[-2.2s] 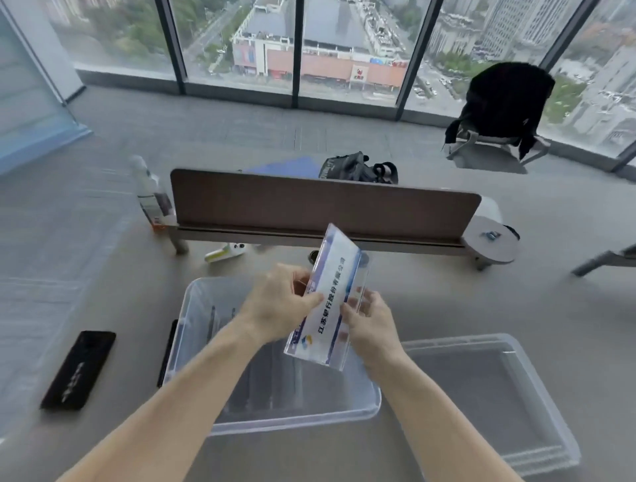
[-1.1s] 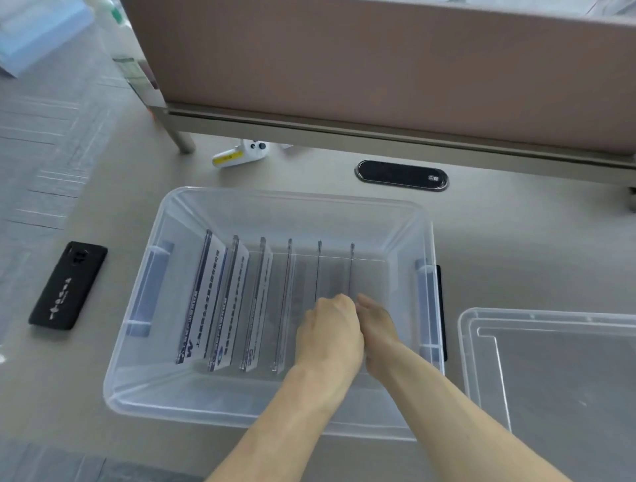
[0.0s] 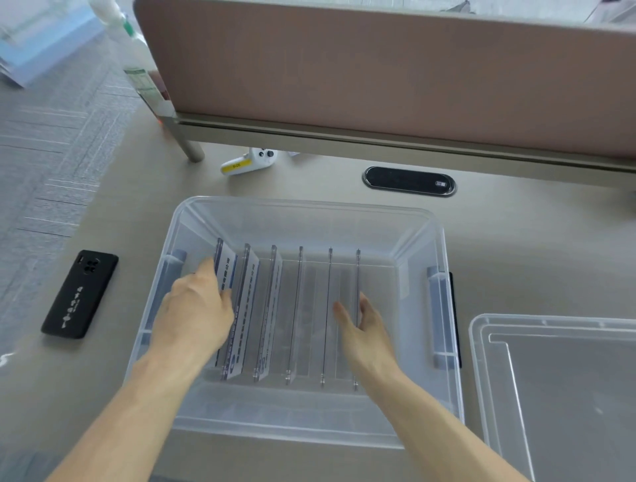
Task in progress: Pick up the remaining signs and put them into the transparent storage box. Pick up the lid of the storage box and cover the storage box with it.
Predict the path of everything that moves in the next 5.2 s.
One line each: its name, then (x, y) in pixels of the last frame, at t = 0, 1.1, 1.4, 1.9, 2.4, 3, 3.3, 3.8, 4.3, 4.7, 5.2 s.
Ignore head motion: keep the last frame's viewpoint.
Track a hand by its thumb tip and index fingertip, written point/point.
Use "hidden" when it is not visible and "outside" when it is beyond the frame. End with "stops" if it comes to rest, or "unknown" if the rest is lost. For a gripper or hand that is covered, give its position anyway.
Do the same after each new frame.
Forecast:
transparent plastic box lid: (571, 403) (571, 403) (571, 403) (571, 403) (584, 394) (537, 371) (562, 379) outside (415, 31) outside (233, 234)
left hand: (222, 294)/(215, 282) (381, 293)/(370, 238) outside (499, 395)/(460, 361) (502, 352)/(481, 321) (470, 341)/(448, 300) (487, 339)/(475, 290) (549, 237)/(560, 155) outside unknown
right hand: (341, 298)/(362, 284) (463, 290)/(451, 262) outside outside outside outside outside outside unknown

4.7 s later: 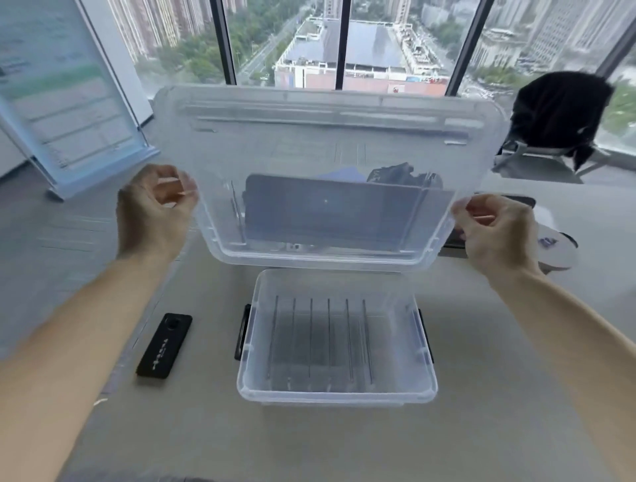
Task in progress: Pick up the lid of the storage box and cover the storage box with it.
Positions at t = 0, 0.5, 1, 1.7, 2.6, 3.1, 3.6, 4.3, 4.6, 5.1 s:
transparent plastic box lid: (326, 184) (333, 265) (335, 290) (336, 331) stops
left hand: (197, 191)/(191, 182) (200, 261)/(220, 252) (231, 283)/(231, 266) (251, 328)/(253, 313) (252, 325)/(253, 310) (252, 320)/(251, 301) (256, 321)/(252, 308) (261, 323)/(248, 311) (315, 305)/(301, 270) (332, 316)/(320, 287)
right hand: (454, 199)/(453, 209) (469, 256)/(452, 252) (436, 284)/(441, 268) (420, 328)/(417, 312) (416, 328)/(417, 312) (413, 330)/(416, 335) (416, 330)/(419, 336) (413, 322)/(413, 329) (356, 309)/(366, 278) (338, 321)/(349, 293)

